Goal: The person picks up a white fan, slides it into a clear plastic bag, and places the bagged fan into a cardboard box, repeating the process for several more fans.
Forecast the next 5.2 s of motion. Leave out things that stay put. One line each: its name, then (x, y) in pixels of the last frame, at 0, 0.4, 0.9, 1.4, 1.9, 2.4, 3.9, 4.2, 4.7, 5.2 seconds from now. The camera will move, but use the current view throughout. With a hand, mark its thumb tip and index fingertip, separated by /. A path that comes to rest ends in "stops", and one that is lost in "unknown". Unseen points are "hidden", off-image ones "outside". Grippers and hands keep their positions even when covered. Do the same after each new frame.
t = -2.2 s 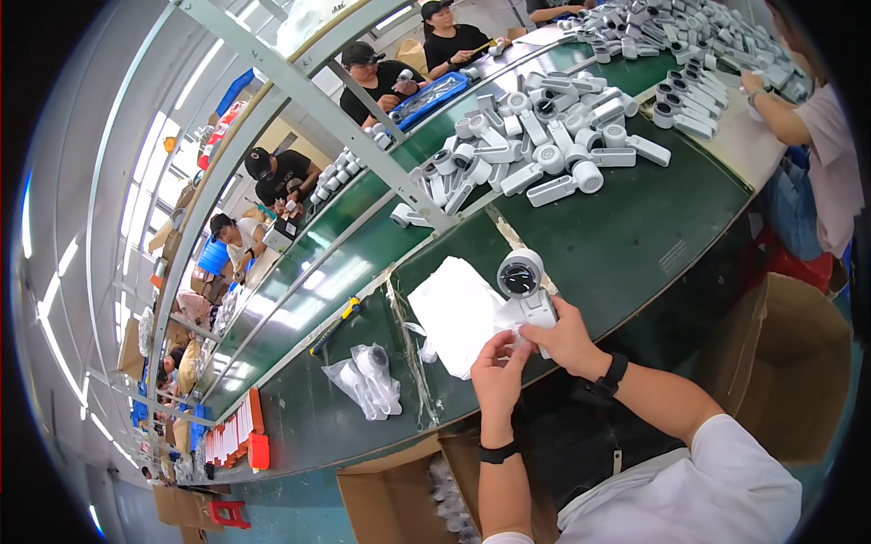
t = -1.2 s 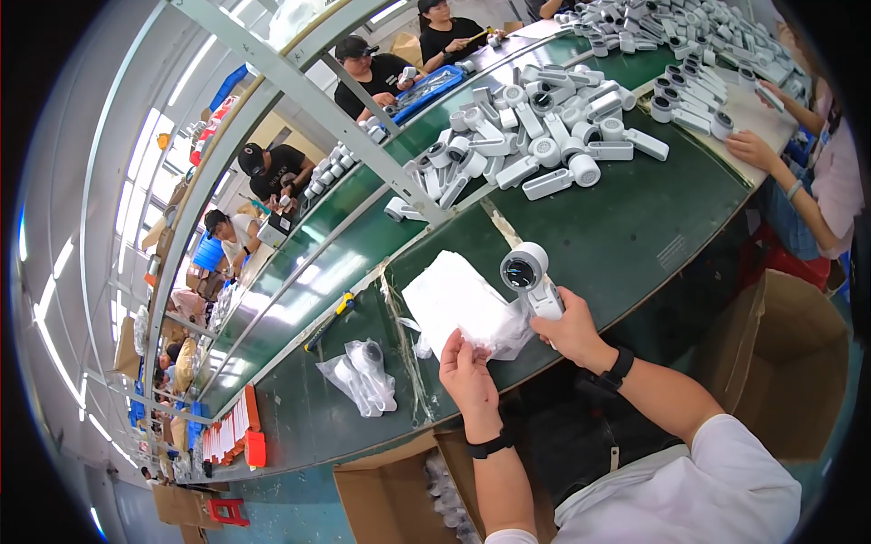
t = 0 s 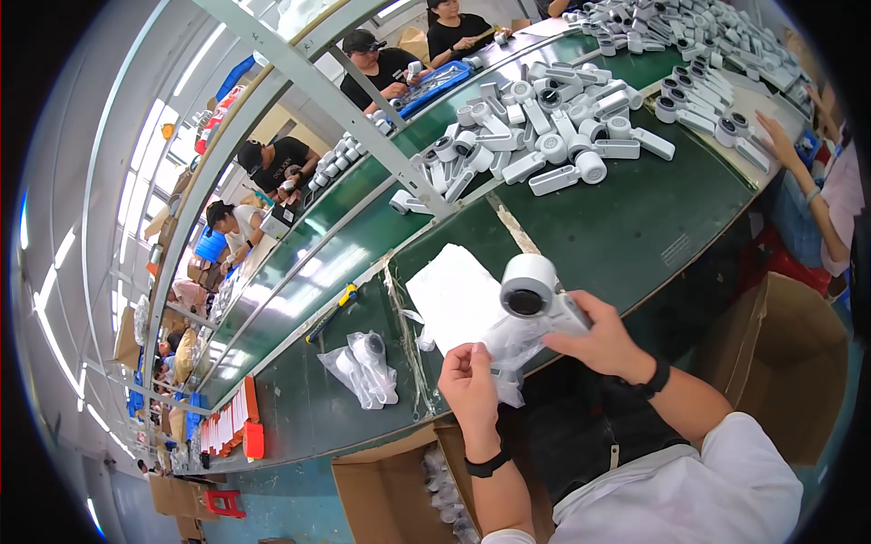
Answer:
white handheld fan: (542, 296) (574, 368) (552, 352) (537, 330) (539, 318) (511, 341) (343, 392) stops
clear plastic bag: (517, 340) (536, 323) (512, 327) (516, 324) (539, 321) (515, 344) (344, 394) stops
clear plastic bag: (509, 390) (528, 388) (511, 398) (534, 399) (553, 413) (554, 415) (394, 462) (392, 452) stops
left hand: (477, 345)/(479, 347) (512, 339)/(510, 338) (505, 352)/(500, 349) (535, 355)/(529, 354) (544, 374)/(544, 367) (527, 374)/(526, 355) (376, 426)/(348, 415) (368, 421)/(352, 421) (372, 420)/(352, 421) (365, 425)/(351, 426)
right hand: (550, 338)/(552, 307) (607, 374)/(585, 297) (577, 359)/(548, 334) (559, 345)/(548, 313) (551, 328)/(538, 309) (544, 329)/(531, 321) (551, 320)/(550, 316) stops

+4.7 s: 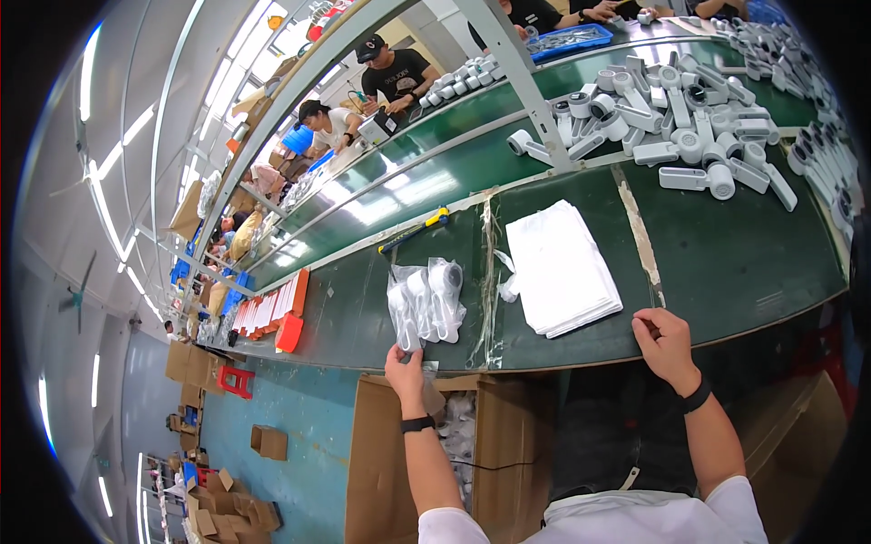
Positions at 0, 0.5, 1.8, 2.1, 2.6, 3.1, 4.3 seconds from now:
white handheld fan: (695, 180) (695, 180) (695, 180) (695, 180) (695, 180) (700, 183) (587, 384)
clear plastic bag: (430, 389) (425, 384) (558, 360) (559, 358) (532, 369) (511, 392) (565, 339)
left hand: (420, 350)/(399, 344) (411, 352)/(396, 349) (531, 360)/(514, 343) (541, 368)/(537, 355) (489, 362)/(489, 353) (466, 386)/(464, 379) (556, 349)/(558, 340)
right hand: (638, 322)/(639, 317) (638, 323)/(639, 318) (593, 342)/(588, 344) (577, 359)/(575, 353) (629, 313)/(630, 301) (669, 172)/(686, 171) (618, 408)/(593, 347)

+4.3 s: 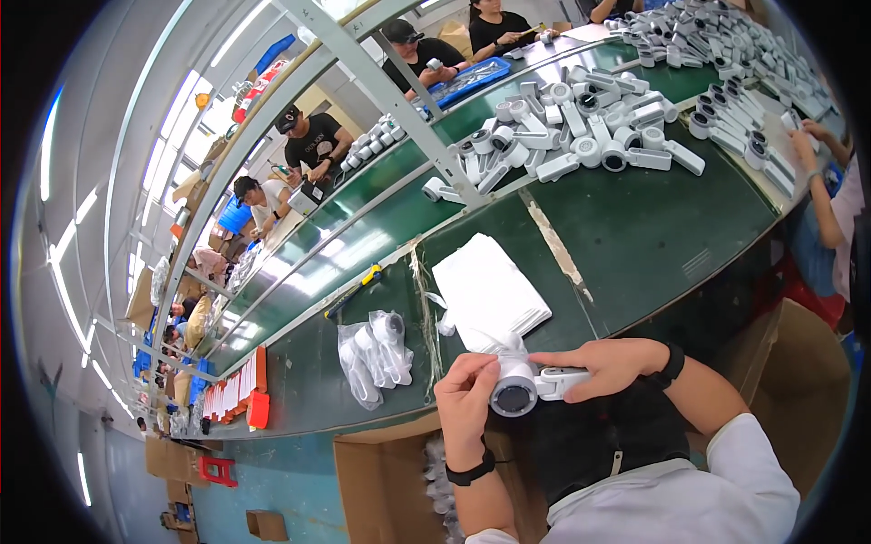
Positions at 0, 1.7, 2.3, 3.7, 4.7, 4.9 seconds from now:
white handheld fan: (533, 388) (494, 319) (480, 331) (526, 362) (536, 308) (516, 323)
clear plastic bag: (501, 354) (464, 350) (465, 358) (499, 347) (536, 315) (518, 328)
left hand: (495, 364)/(494, 356) (469, 361)/(469, 354) (452, 365)/(452, 359) (491, 359)/(484, 359) (517, 370)/(511, 358) (528, 360)/(517, 334)
right hand: (571, 400)/(531, 355) (489, 356)/(496, 316) (485, 370)/(479, 342) (544, 379)/(524, 345) (540, 329)/(534, 304) (533, 345)/(528, 321)

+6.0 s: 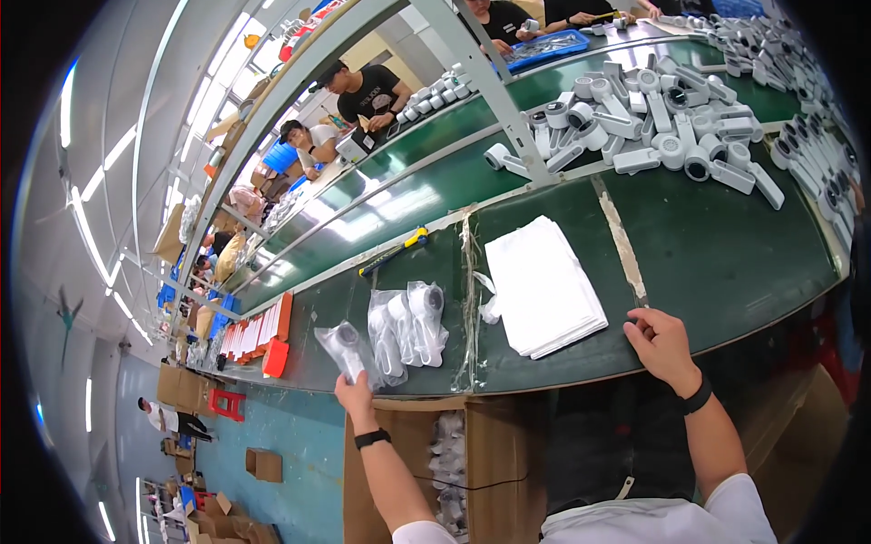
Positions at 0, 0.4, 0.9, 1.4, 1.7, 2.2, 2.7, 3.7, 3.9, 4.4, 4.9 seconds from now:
white handheld fan: (385, 340) (385, 340) (385, 323) (386, 318) (384, 318) (377, 334) (348, 458) (450, 521) hidden hidden hidden
clear plastic bag: (385, 341) (385, 341) (384, 323) (386, 318) (384, 318) (377, 334) (348, 458) (450, 521) hidden hidden hidden
white handheld fan: (350, 354) (365, 334) (367, 331) (368, 327) (369, 326) (365, 338) (340, 470) (447, 534) hidden hidden hidden
clear plastic bag: (348, 352) (365, 334) (367, 331) (368, 327) (369, 326) (365, 338) (340, 470) (447, 534) hidden hidden hidden
bunch of bagged white fans: (415, 325) (415, 325) (409, 322) (409, 314) (407, 312) (402, 324) (367, 450) (466, 509) (461, 512) hidden hidden
left hand: (362, 371)/(354, 371) (369, 352)/(356, 354) (426, 338)/(392, 331) (420, 333)/(393, 332) (424, 334)/(395, 330) (416, 344)/(391, 345) (389, 465)/(366, 475) (485, 517)/(473, 526) (483, 519)/(472, 526) (395, 474)/(388, 471) (456, 330)/(451, 324)
right hand: (630, 327)/(633, 316) (630, 329)/(633, 320) (630, 332)/(633, 322) (630, 331)/(634, 321) (629, 329)/(633, 320) (630, 330)/(633, 323) (640, 324)/(641, 317) (672, 288)/(675, 282) (666, 291)/(671, 284) (639, 313)/(643, 310) (622, 329)/(627, 331)

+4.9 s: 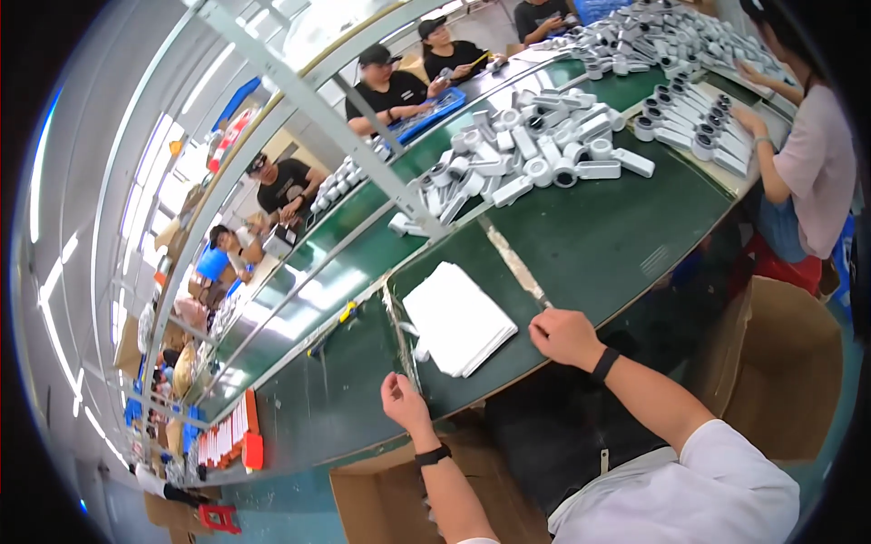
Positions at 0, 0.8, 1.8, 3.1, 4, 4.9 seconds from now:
left hand: (400, 376)/(395, 373) (414, 376)/(411, 376) (431, 379)/(429, 379) (423, 376)/(424, 381) (448, 314)/(435, 302) (442, 315)/(430, 311)
right hand: (535, 327)/(541, 328) (539, 328)/(544, 328) (545, 329)/(547, 329) (477, 305)/(479, 304) (464, 318)/(468, 319) (497, 320)/(495, 298)

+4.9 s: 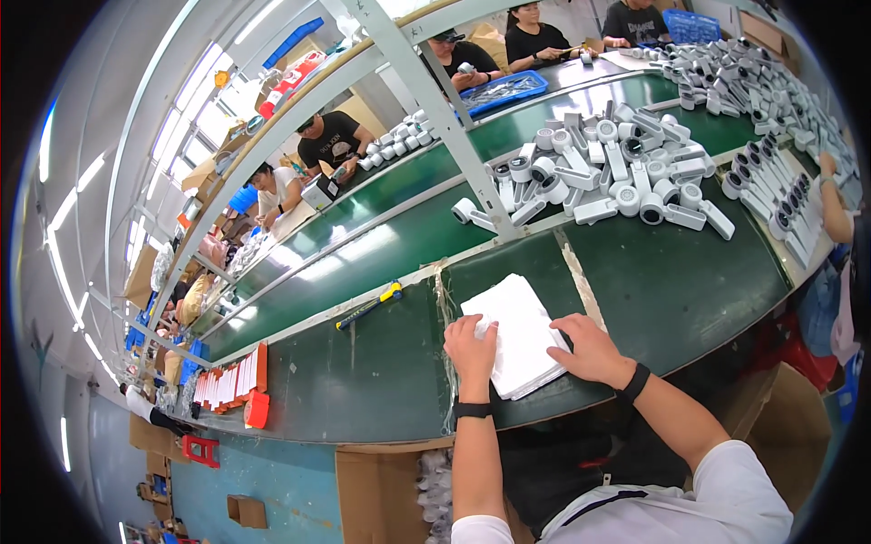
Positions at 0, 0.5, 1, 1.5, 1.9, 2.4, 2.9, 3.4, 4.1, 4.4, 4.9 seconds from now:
white handheld fan: (674, 215) (674, 215) (674, 215) (674, 215) (674, 215) (665, 217) (675, 236) (649, 330) (592, 353) (574, 369) (579, 391)
left hand: (492, 326)/(480, 319) (491, 319)/(485, 317) (496, 368)/(468, 337) (467, 354)/(458, 348) (456, 379)/(447, 372) (450, 389)/(445, 388) (491, 378)/(485, 370) (516, 361)/(511, 357) (525, 357)/(520, 349) (527, 354)/(524, 349) (540, 373)/(538, 364)
right hand: (553, 351)/(555, 326) (554, 372)/(547, 352) (548, 379)/(538, 346) (543, 385)/(532, 359) (584, 378)/(580, 344) (678, 233)/(680, 208) (683, 250)/(677, 246) (654, 359)/(653, 341) (585, 389)/(591, 371) (580, 397)/(578, 379) (595, 408)/(574, 369)

